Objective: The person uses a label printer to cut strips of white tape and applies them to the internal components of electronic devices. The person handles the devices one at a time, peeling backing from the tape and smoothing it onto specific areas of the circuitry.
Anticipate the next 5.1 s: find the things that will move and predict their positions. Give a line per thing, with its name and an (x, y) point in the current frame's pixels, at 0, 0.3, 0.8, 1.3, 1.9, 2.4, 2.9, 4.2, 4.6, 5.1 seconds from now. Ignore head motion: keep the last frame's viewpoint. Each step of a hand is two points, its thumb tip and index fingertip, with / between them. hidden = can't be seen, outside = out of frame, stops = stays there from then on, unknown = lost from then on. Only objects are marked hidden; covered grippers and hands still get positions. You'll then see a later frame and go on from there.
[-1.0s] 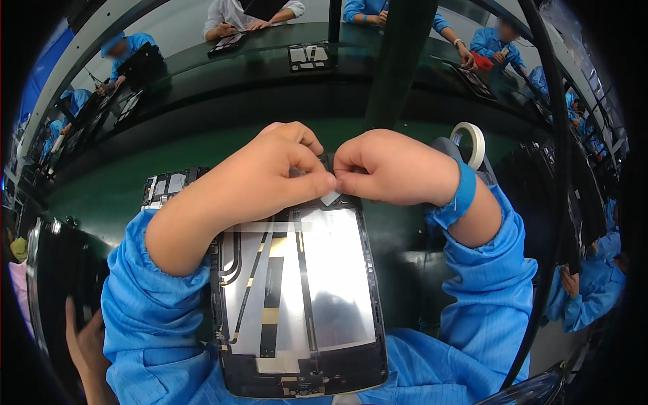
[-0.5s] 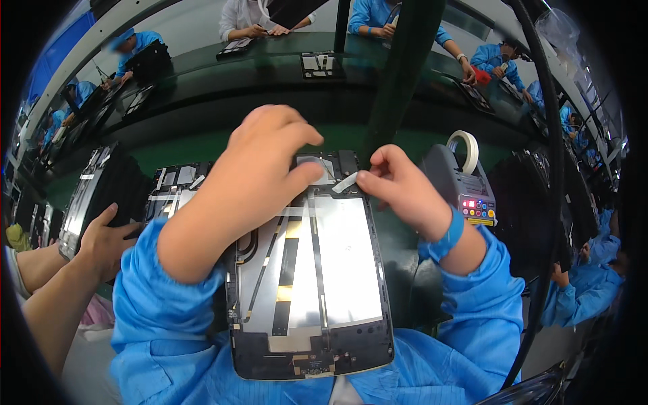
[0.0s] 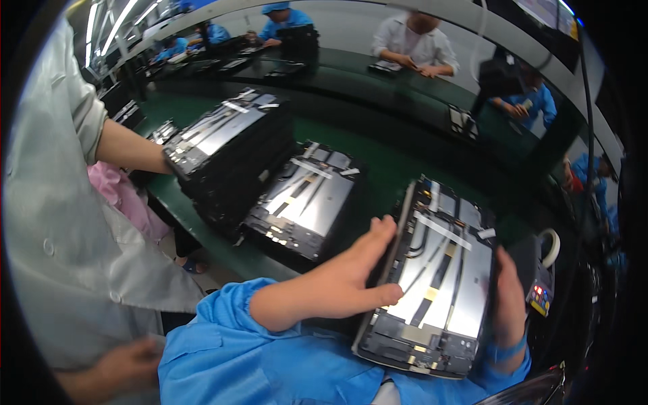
open tablet assembly with silver panel: (435, 276) (441, 261) (306, 196) (317, 193) (309, 184) stops
short white tape strip: (487, 234) (505, 213) (364, 171) (353, 175) hidden hidden hidden (350, 157) stops
short white tape strip: hidden hidden hidden hidden (526, 302) (520, 313) hidden (419, 169) (413, 221) (417, 218)
left hand: (397, 297)/(389, 223) (395, 283)/(385, 204) (272, 184)/(287, 156) (303, 273)/(332, 249) (286, 268)/(315, 242) (308, 282)/(310, 238) (415, 322)/(429, 292) (393, 234)/(402, 213) stops
right hand: (499, 269)/(493, 245) (510, 291)/(491, 254) (453, 311)/(439, 258) (483, 330)/(472, 304) (518, 326)/(516, 320) (523, 316)/(511, 318) (440, 325)/(439, 314) (416, 210)/(421, 191) (418, 216)/(422, 208) (419, 218)/(425, 210)

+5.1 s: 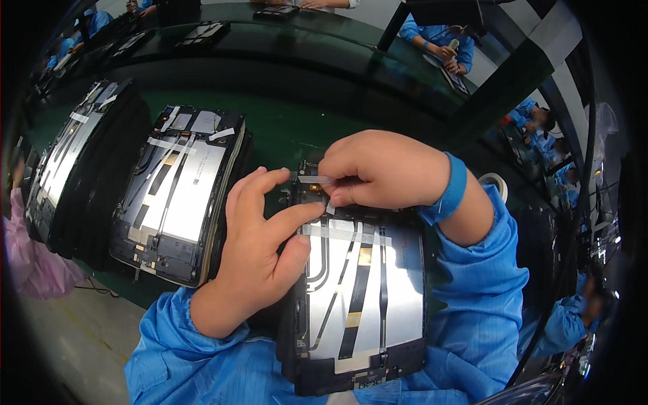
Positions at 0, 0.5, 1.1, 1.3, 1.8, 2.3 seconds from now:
short white tape strip: (330, 207) (328, 201) (325, 194) (324, 194) (327, 187) (333, 193)
short white tape strip: (315, 179) (305, 173) (328, 148) (323, 152) (337, 141) hidden
left hand: (298, 241)/(310, 209) (296, 241)/(311, 209) (329, 258)/(316, 215) (328, 257)/(315, 215) (322, 250)/(317, 215) (335, 260)/(325, 215)
right hand: (334, 204)/(340, 190) (326, 206)/(336, 188) (330, 185)/(335, 178) (328, 182)/(336, 180) (326, 189)/(351, 178) (340, 229)/(343, 219)

